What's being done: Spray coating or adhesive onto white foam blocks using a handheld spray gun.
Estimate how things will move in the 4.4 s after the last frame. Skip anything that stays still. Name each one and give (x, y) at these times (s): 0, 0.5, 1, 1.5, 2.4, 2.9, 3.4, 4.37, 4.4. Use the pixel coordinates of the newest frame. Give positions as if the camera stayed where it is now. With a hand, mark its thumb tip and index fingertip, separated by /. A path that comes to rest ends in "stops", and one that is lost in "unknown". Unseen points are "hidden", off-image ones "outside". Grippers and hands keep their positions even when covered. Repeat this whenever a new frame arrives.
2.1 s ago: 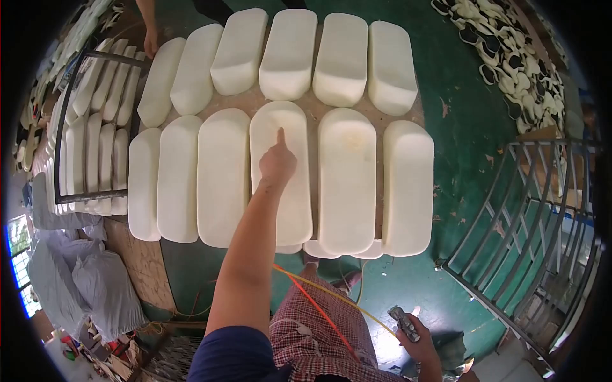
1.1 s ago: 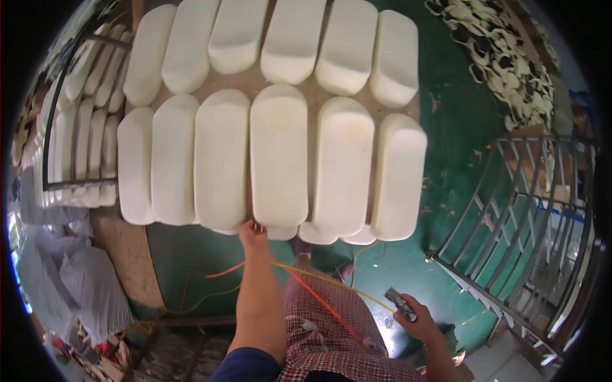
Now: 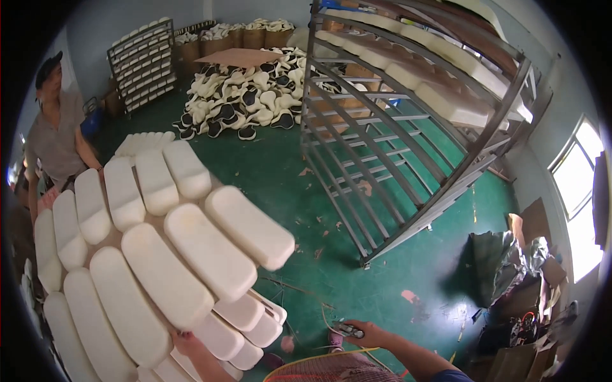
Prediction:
metal spray gun: (348, 329) (424, 312) (429, 299) (324, 357) outside outside outside hidden hidden
yellow and orange hoses: (330, 354) (386, 346) (409, 343) outside outside outside outside outside outside
board of white foam blocks: (134, 244) (237, 155) (316, 170) outside stops
left hand: (171, 330)/(174, 327) (267, 246)/(269, 238) (352, 205)/(358, 205) outside/(238, 379) outside outside outside outside outside
right hand: (344, 342)/(342, 326) (419, 317)/(419, 307) (425, 304)/(424, 301) (325, 368)/(313, 356) outside outside outside unknown

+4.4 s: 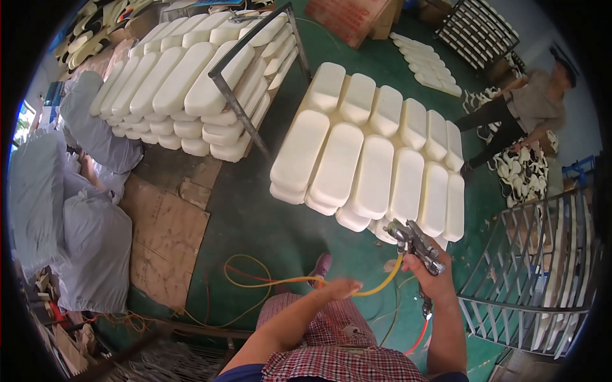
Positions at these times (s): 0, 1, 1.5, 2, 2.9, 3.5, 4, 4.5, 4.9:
metal spray gun: (417, 245) (470, 229) (472, 230) (474, 228) (464, 232) (471, 228) (458, 269) (457, 274) (489, 246)
yellow and orange hoses: (320, 280) (357, 307) (356, 306) (356, 304) (356, 307) (353, 309) (350, 325) (359, 331) (393, 314)
left hand: (362, 289)/(361, 285) (348, 291)/(340, 298) (346, 292)/(338, 298) (345, 292)/(338, 297) (344, 294)/(338, 298) (341, 300)/(334, 303) (338, 311)/(332, 314) (349, 320)/(342, 319) (386, 305)/(377, 306)
right hand: (408, 259)/(411, 236) (464, 237)/(463, 224) (467, 237)/(464, 236) (470, 234)/(465, 235) (460, 242)/(459, 225) (463, 237)/(463, 227) (454, 275)/(455, 257) (448, 289)/(451, 269) (484, 255)/(486, 240)

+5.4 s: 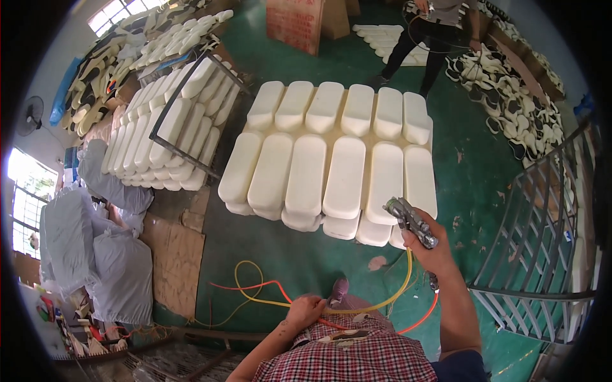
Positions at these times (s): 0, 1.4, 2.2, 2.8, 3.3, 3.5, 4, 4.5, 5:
metal spray gun: (412, 222) (410, 206) (399, 284) (426, 290) (471, 238) (466, 247) (472, 273) (472, 273) (493, 259)
yellow and orange hoses: (335, 312) (336, 314) (334, 341) (349, 350) (375, 337) (382, 339) (386, 344) (389, 343) (398, 338)
left hand: (325, 301)/(321, 304) (325, 307)/(322, 309) (320, 329)/(318, 327) (335, 340)/(331, 340) (362, 330)/(355, 330) (371, 329)/(363, 330) (375, 332)/(367, 332) (377, 331)/(370, 332) (387, 328)/(379, 329)
right hand: (403, 238)/(409, 215) (401, 219)/(405, 198) (392, 298)/(394, 275) (418, 305)/(423, 282) (463, 249)/(465, 229) (460, 257)/(462, 237) (463, 287)/(467, 266) (466, 280)/(469, 260) (486, 269)/(489, 251)

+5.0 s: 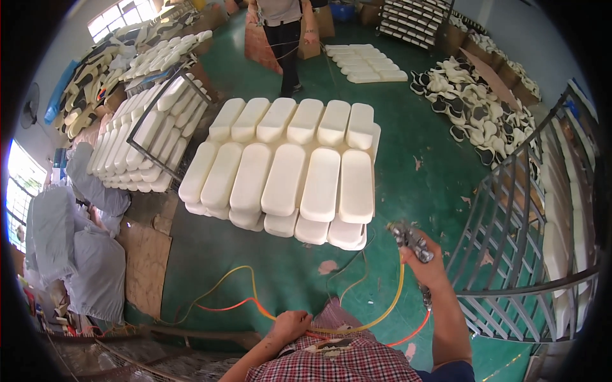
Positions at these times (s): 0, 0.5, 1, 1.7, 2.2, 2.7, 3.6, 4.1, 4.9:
metal spray gun: (411, 241) (425, 242) (407, 270) (402, 296) (427, 277) (431, 253) (434, 296) (431, 272) (397, 212)
yellow and orange hoses: (325, 330) (329, 330) (327, 338) (323, 343) (327, 340) (327, 333) (331, 340) (338, 329) (321, 309)
left hand: (311, 317)/(305, 319) (318, 316)/(312, 318) (315, 321)/(310, 323) (312, 326)/(310, 324) (316, 322)/(313, 319) (320, 322)/(315, 318) (322, 324)/(318, 323) (326, 311)/(322, 312) (309, 292)/(307, 293)
right hand: (402, 251)/(406, 232) (414, 252)/(418, 234) (399, 280)/(402, 261) (395, 307)/(400, 285) (418, 286)/(425, 269) (420, 263)/(429, 246) (423, 304)/(430, 287) (423, 282)/(428, 266) (387, 217)/(394, 210)

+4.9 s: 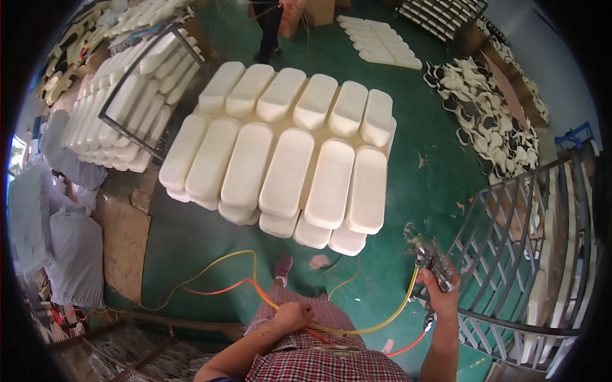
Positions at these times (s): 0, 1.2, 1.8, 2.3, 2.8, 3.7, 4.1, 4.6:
metal spray gun: (433, 265) (344, 185) (364, 205) (361, 260) (366, 270) (401, 318) (424, 364) outside
yellow and orange hoses: (325, 329) (296, 308) (288, 297) (296, 269) (303, 265) (350, 298) (393, 361) (406, 378)
board of white foam blocks: (285, 134) (285, 134) (285, 134) (294, 139) (293, 134) (375, 112) (466, 157) (497, 216)
left hand: (314, 313)/(310, 311) (286, 286)/(284, 290) (264, 250)/(267, 251) (257, 215)/(261, 208) (253, 207)/(258, 199) (312, 185)/(317, 178) (406, 229)/(411, 219) (446, 268)/(454, 260)
right hand: (424, 270)/(428, 259) (335, 200)/(341, 177) (358, 214)/(357, 211) (351, 270)/(355, 256) (353, 275)/(361, 265) (392, 318)/(399, 309) (418, 362)/(421, 357) (423, 381)/(424, 378)

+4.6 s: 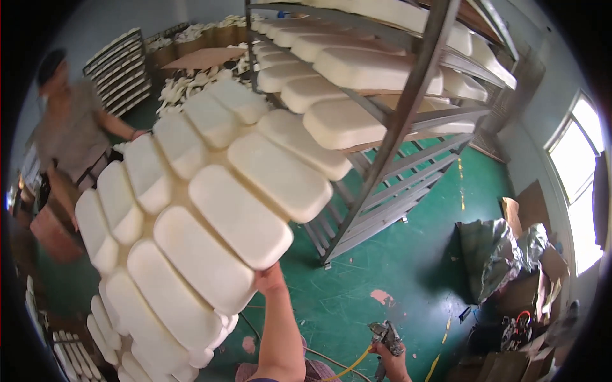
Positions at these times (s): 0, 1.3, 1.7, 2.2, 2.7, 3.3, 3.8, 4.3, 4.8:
metal spray gun: (387, 337) outside outside outside outside outside outside outside outside
yellow and orange hoses: (352, 367) outside outside outside outside outside outside outside outside
board of white foam blocks: (186, 202) (279, 237) stops
left hand: (255, 260)/(252, 247) outside outside outside outside outside outside outside outside
right hand: (380, 343)/(380, 336) outside outside outside outside outside outside outside outside

